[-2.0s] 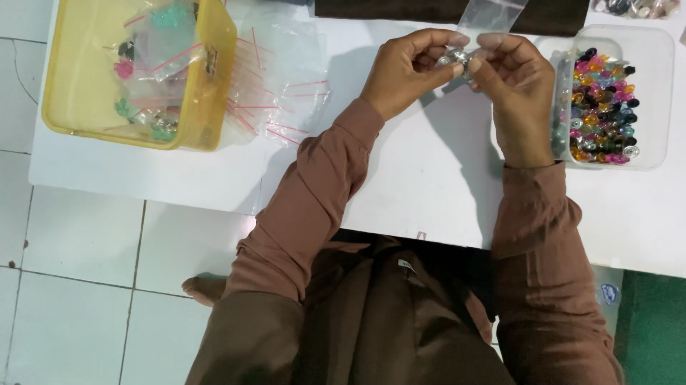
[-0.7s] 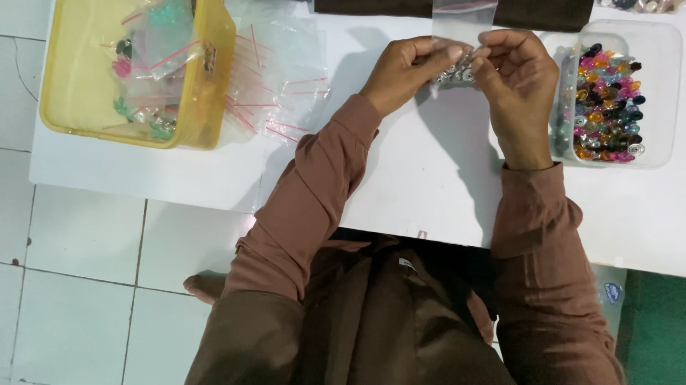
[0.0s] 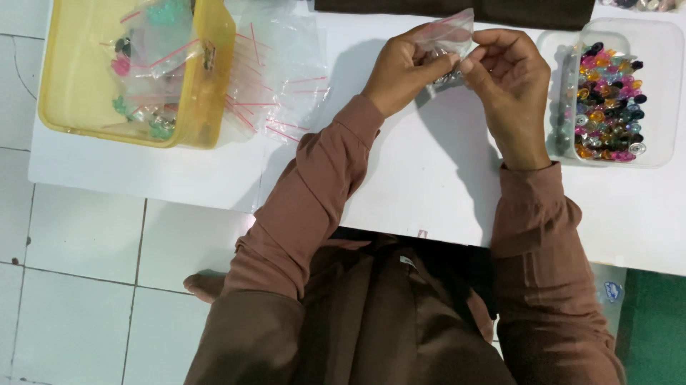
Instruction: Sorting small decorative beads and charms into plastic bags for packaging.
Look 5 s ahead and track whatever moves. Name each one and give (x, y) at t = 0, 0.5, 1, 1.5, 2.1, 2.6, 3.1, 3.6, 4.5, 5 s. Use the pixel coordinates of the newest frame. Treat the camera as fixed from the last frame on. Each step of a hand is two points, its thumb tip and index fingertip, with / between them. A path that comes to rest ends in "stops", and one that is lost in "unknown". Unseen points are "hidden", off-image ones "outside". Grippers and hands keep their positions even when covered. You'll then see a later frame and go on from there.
small zip bag of silver beads: (447, 51) (454, 44) (458, 68) (459, 72) (461, 75) (458, 76) (446, 47) (455, 66) (457, 40) (466, 46)
left hand: (457, 59)/(465, 32) (463, 69)/(464, 29) (459, 40)/(465, 35) (469, 51)/(470, 49) (469, 51)/(466, 58) (470, 52)/(469, 51) (439, 28)/outside (459, 48)/(471, 21) (446, 44)/outside (456, 46)/(464, 20)
right hand: (466, 59)/(476, 38) (470, 57)/(476, 38) (482, 48)/(483, 44) (481, 45)/(481, 47) (479, 46)/(480, 54) (481, 46)/(484, 56) (444, 76)/(447, 67) (487, 46)/(488, 44) (494, 54)/(490, 36) (476, 51)/(480, 41)

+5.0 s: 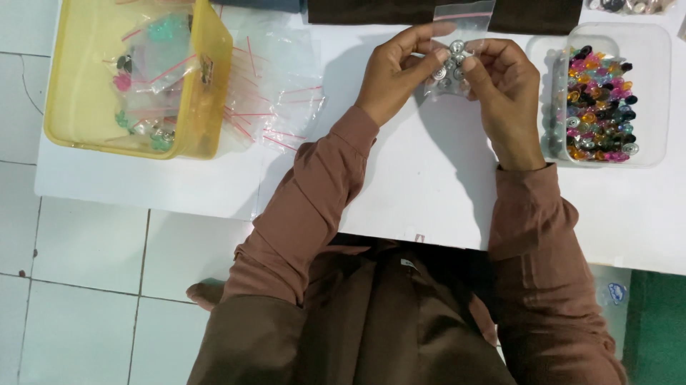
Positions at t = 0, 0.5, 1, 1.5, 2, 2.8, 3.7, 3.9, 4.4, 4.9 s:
small zip bag of silver beads: (456, 53) (453, 67) (452, 78) (449, 57) (463, 39) (271, 34) (145, 50) stops
left hand: (445, 54)/(453, 29) (449, 53)/(455, 48) (458, 58)/(461, 60) (435, 35)/(443, 34) (451, 65)/(445, 10) (250, 64)/(198, 8) (302, 50)/(296, 8) (517, 104)/(545, 72) (586, 73)/(585, 87) (583, 61)/(578, 72)
right hand: (465, 58)/(469, 49) (475, 53)/(477, 47) (472, 53)/(475, 59) (441, 84)/(451, 68) (464, 61)/(468, 50) (271, 60)/(280, 34) (360, 130)/(353, 96) (558, 112)/(562, 80) (609, 122)/(595, 108) (608, 89)/(595, 75)

